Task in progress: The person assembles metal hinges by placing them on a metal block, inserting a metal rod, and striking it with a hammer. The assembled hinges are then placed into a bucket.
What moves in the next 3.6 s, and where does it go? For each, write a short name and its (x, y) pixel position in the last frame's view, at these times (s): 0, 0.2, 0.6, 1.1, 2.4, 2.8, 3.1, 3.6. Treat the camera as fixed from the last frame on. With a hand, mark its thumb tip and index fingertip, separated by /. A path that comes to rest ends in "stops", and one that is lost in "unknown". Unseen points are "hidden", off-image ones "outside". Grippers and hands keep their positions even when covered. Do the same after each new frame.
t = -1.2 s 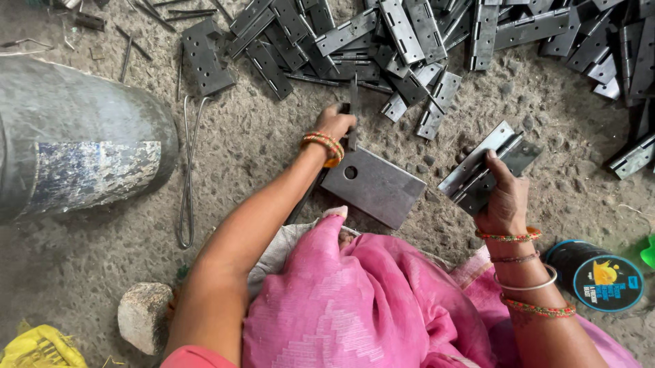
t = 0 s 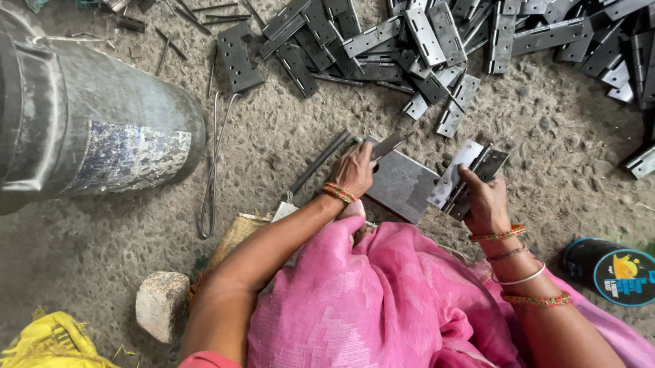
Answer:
steel hinge with pin: (387, 147) (444, 156) (444, 171) (434, 175) (371, 151) (370, 115) (370, 148) (472, 179)
stack of steel hinges: (468, 179) (458, 185) (466, 182) (453, 189) (480, 172) (480, 173) (471, 175) (479, 186)
left hand: (375, 161)/(372, 148) (425, 171)/(422, 158) (429, 179)/(432, 167) (412, 171)/(416, 164) (360, 157)/(352, 152) (359, 136)/(355, 133) (354, 155)/(350, 155) (451, 212)/(441, 190)
right hand: (460, 167)/(458, 163) (448, 170)/(449, 168) (444, 171)/(449, 168) (440, 182)/(442, 175) (501, 150)/(477, 147) (498, 150)/(475, 147) (488, 151)/(466, 153) (489, 157)/(466, 156)

